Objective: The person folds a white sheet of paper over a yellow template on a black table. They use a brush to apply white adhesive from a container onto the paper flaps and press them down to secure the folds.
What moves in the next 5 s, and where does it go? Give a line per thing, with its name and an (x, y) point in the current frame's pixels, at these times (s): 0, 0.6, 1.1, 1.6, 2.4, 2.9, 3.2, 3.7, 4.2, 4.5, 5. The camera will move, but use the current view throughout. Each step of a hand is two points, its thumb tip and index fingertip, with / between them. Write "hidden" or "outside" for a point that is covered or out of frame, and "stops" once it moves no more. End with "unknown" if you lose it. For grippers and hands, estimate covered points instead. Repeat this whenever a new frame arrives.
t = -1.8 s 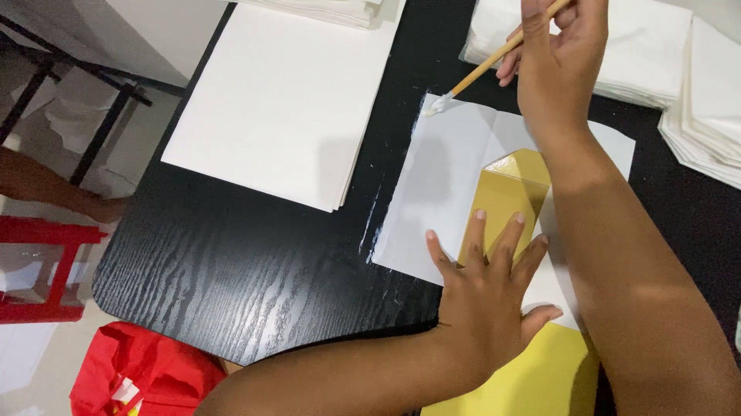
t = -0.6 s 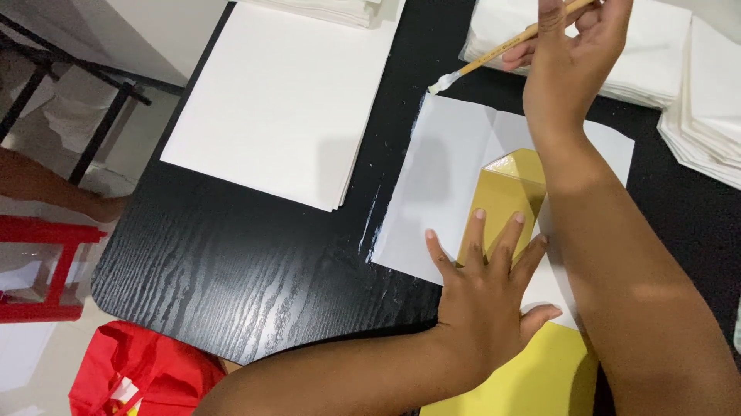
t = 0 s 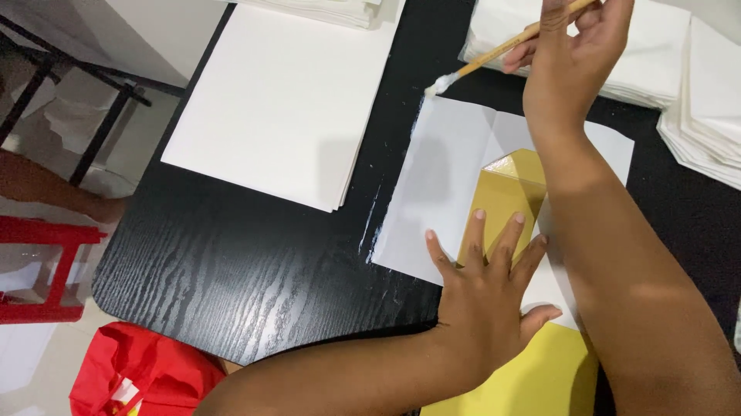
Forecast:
wooden-handled glue brush: (509, 45) (499, 54) (442, 100) (501, 47) (619, 8) outside outside outside stops
left hand: (557, 309)/(539, 238) (558, 309)/(541, 238) (557, 308)/(540, 238) (560, 309)/(540, 238) (556, 308)/(542, 237) (560, 319)/(548, 247) (565, 320)/(556, 249) (563, 320)/(554, 248) (570, 322)/(549, 252) (559, 301)/(532, 240) (498, 148)/(502, 117)
right hand: outside outside (432, 53)/(453, 59) outside outside outside outside outside (525, 183)/(534, 139) (526, 179)/(533, 141) (530, 184)/(536, 139)

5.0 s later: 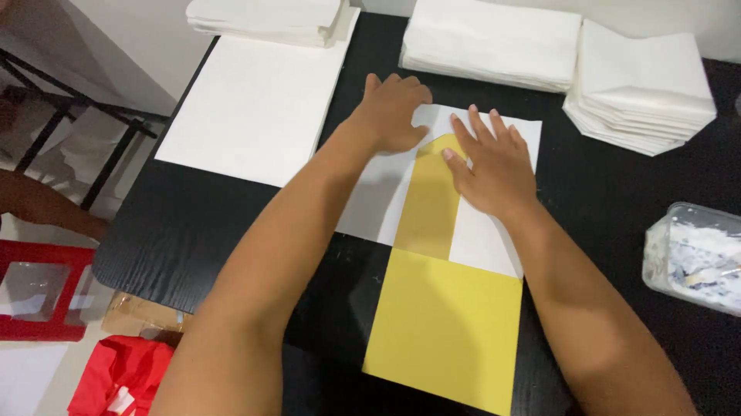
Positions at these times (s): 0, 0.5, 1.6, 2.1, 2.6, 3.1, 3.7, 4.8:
white paper sheet with folded flaps: (438, 185) (436, 180) (440, 180) (440, 183) (443, 186) (467, 187) (472, 189) (475, 187)
left hand: (426, 129)/(428, 106) (398, 119)/(408, 100) (369, 183)/(345, 124) (393, 199)/(346, 140) (397, 237)/(374, 196) (407, 236)/(412, 189) (433, 256)/(450, 204) (480, 219)/(483, 179)
right hand: (448, 153)/(454, 119) (449, 152)/(454, 119) (449, 151)/(458, 122) (446, 150)/(458, 122) (460, 145)/(461, 119) (497, 129)/(492, 108) (533, 111)/(521, 90) (552, 107)/(531, 90)

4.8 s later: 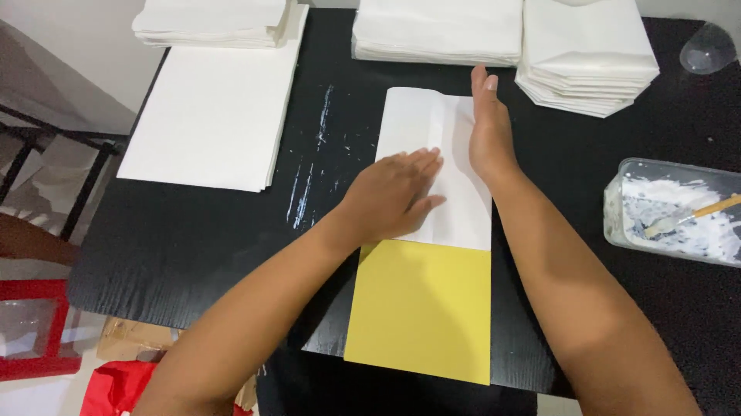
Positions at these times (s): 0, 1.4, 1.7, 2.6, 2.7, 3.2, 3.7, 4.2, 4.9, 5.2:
left hand: (440, 199)/(440, 160) (456, 286)/(446, 236) (445, 187)/(444, 152) (468, 292)/(437, 215) (465, 299)/(437, 224) (459, 148)/(448, 111) (464, 227)/(452, 167) (437, 222)/(441, 177) (427, 231)/(445, 193) (435, 261)/(448, 233)
right hand: (495, 81)/(479, 67) (497, 79)/(482, 68) (499, 78)/(482, 68) (498, 78)/(480, 68) (498, 79)/(481, 69) (501, 77)/(481, 68) (498, 79)/(481, 69) (457, 97)/(461, 73) (431, 124)/(423, 100) (447, 98)/(461, 73)

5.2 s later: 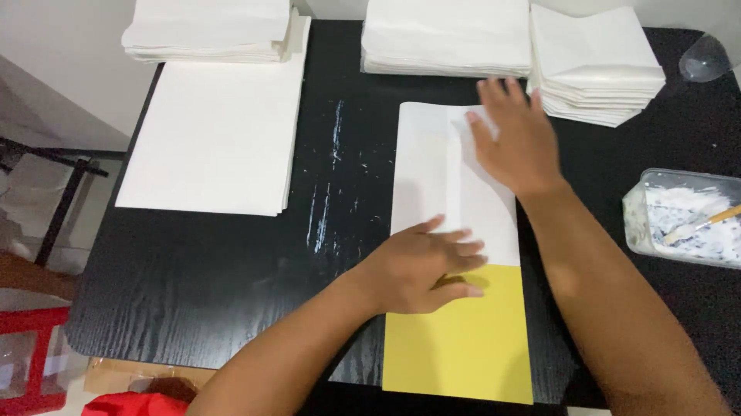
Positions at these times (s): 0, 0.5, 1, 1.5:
white paper sheet with folded flaps: (454, 183) (455, 181) (460, 177) (488, 189)
yellow cardboard template: (454, 280) (455, 275) (458, 281) (483, 303)
left hand: (477, 285)/(483, 253) (427, 179)/(409, 151) (423, 145)/(393, 126) (447, 155)/(424, 136)
right hand: (470, 115)/(482, 89) (503, 174)/(507, 157) (512, 160)/(530, 135) (541, 149)/(557, 134)

